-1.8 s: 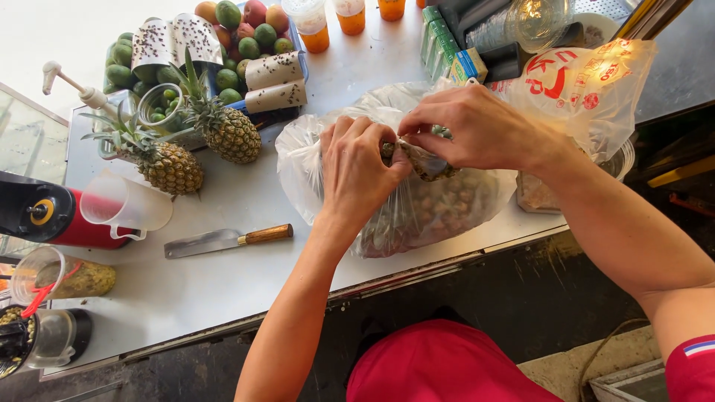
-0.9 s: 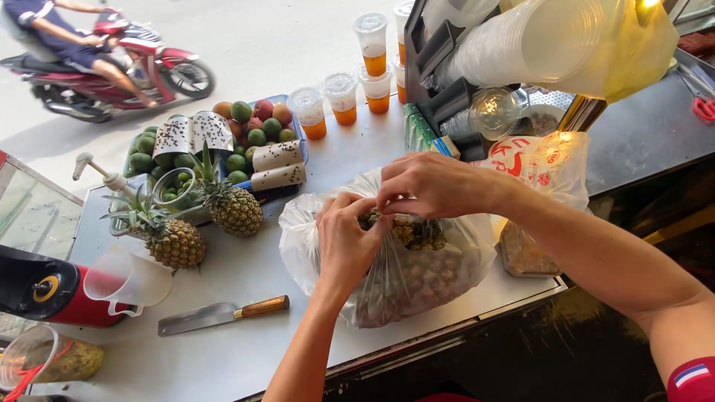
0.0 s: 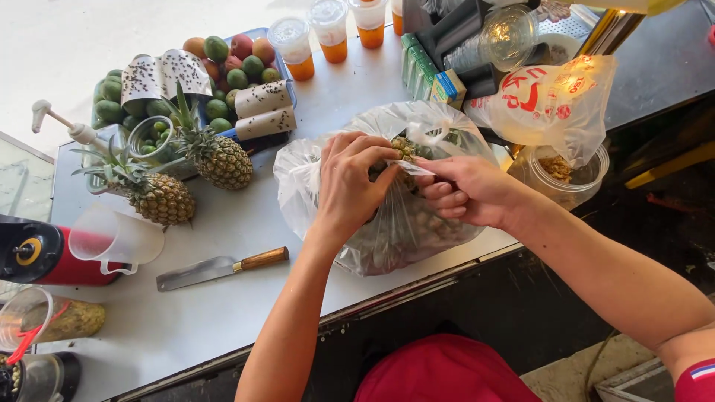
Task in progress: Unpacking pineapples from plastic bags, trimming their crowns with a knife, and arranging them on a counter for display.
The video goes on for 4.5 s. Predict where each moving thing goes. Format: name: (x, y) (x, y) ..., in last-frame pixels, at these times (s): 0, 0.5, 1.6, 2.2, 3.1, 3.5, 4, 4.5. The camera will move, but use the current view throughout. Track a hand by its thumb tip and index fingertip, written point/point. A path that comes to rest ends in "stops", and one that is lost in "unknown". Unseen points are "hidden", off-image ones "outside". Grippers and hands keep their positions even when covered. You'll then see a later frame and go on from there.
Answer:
left hand: (396, 166)/(394, 155) (388, 171)/(401, 158) (398, 168)/(398, 161) (378, 163)/(377, 155) (368, 156)/(366, 152) (384, 172)/(377, 166) (391, 176)/(380, 165) (390, 175)/(381, 166)
right hand: (425, 154)/(424, 170) (413, 177)/(406, 156) (411, 185)/(404, 154) (404, 173)/(401, 161) (398, 169)/(395, 159) (399, 169)/(393, 158) (401, 170)/(399, 160) (403, 165)/(397, 154)

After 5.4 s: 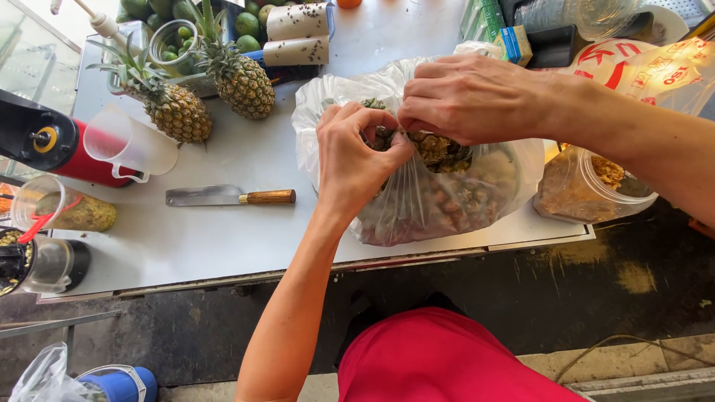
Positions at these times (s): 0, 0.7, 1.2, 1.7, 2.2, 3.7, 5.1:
translucent plastic bag of pineapples: (418, 151) (412, 148) (405, 142) (362, 152) (362, 152) (368, 163) (366, 162)
left hand: (401, 141)/(393, 130) (411, 139)/(399, 127) (426, 131)/(410, 100) (449, 114)/(417, 82) (457, 155)/(439, 122) (372, 136)/(396, 54) (384, 129)/(431, 46)
right hand: (410, 135)/(411, 121) (434, 132)/(427, 117) (444, 134)/(418, 88) (409, 42)/outside (426, 27)/outside (410, 144)/(387, 126) (414, 144)/(395, 124)

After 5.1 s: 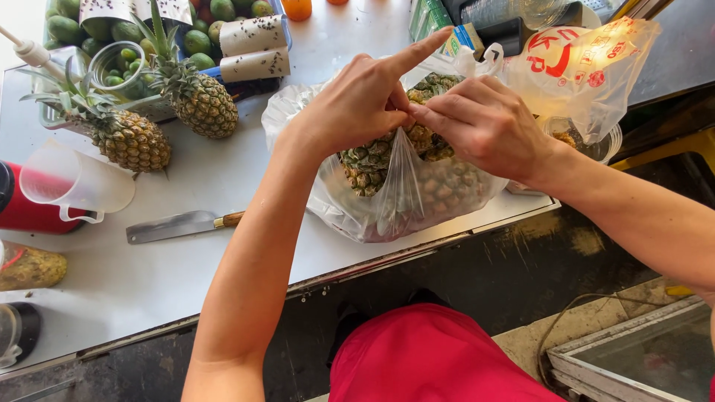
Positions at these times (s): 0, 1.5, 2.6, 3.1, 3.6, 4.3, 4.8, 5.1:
translucent plastic bag of pineapples: (391, 150) (406, 136) (403, 132) (410, 131) (412, 139) (416, 137) (419, 145) (422, 134)
left hand: (401, 115)/(449, 24) (401, 126)/(391, 111) (398, 123)/(387, 117) (400, 123)/(388, 119) (403, 128)/(396, 115) (405, 117)/(401, 112) (414, 127)/(409, 122) (416, 120)/(410, 113)
right hand: (436, 125)/(417, 107) (424, 129)/(410, 111) (417, 124)/(406, 110) (416, 120)/(410, 104) (419, 112)/(409, 108) (428, 108)/(406, 95) (446, 93)/(431, 83) (444, 113)/(432, 104)

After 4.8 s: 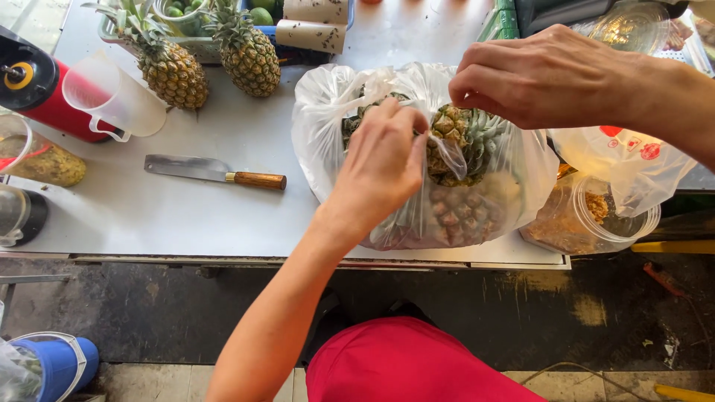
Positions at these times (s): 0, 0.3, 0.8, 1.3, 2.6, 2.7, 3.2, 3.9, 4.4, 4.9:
translucent plastic bag of pineapples: (422, 156) (426, 146) (428, 147) (429, 145) (423, 152) (423, 151) (430, 150) (427, 150) (427, 147) (436, 152)
left hand: (422, 137)/(419, 130) (425, 130)/(422, 121) (430, 138)/(424, 123) (442, 138)/(432, 123) (443, 142)/(428, 132) (443, 142)/(428, 133) (438, 141)/(430, 130) (440, 134)/(431, 127) (450, 134)/(438, 120) (449, 141)/(437, 127)
right hand: (466, 112)/(455, 98) (455, 132)/(447, 119) (459, 122)/(437, 107) (458, 124)/(448, 106) (454, 125)/(445, 113) (453, 125)/(443, 113) (459, 136)/(448, 122) (455, 141)/(459, 123) (453, 144)/(452, 117) (462, 140)/(460, 126)

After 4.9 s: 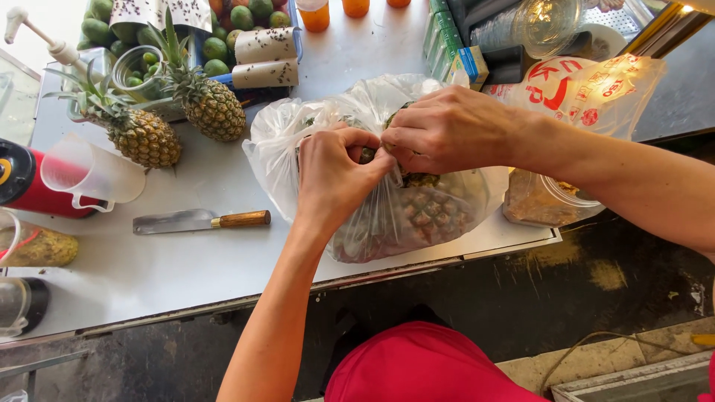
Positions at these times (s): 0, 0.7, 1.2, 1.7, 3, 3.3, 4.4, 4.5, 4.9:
left hand: (387, 156)/(375, 145) (380, 156)/(368, 152) (377, 163)/(368, 138) (370, 158)/(359, 147) (376, 165)/(378, 139) (381, 152)/(382, 145) (359, 152)/(360, 147) (353, 153)/(355, 148) (360, 156)/(357, 147)
right hand: (398, 153)/(392, 140) (407, 150)/(407, 142) (394, 164)/(394, 149) (396, 167)/(393, 142) (395, 152)/(398, 147) (404, 139)/(410, 165) (401, 157)/(387, 149) (390, 158)/(382, 151) (384, 157)/(377, 149)

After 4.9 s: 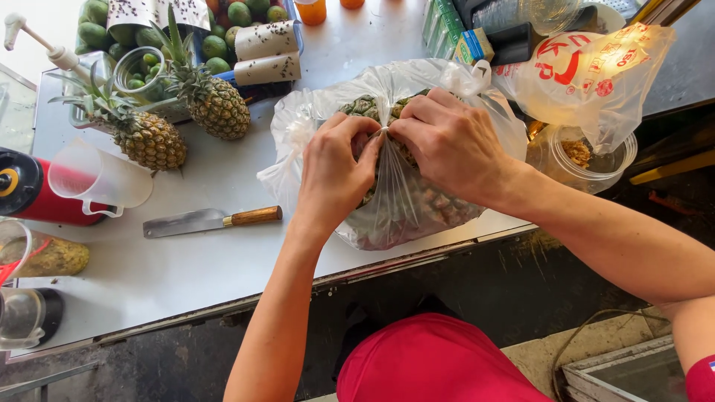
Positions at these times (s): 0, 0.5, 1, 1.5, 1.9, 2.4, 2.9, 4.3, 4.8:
left hand: (378, 139)/(374, 130) (375, 139)/(370, 134) (375, 131)/(373, 130) (378, 130)/(375, 131) (382, 125)/(376, 131) (375, 131)/(373, 131) (374, 136)/(369, 133) (363, 146)/(362, 133) (338, 160)/(334, 134)
right hand: (402, 138)/(395, 131) (406, 137)/(397, 128) (400, 137)/(389, 127) (411, 142)/(401, 132) (403, 142)/(395, 129) (400, 140)/(392, 129) (396, 142)/(392, 133) (392, 189)/(399, 165) (455, 153)/(420, 171)

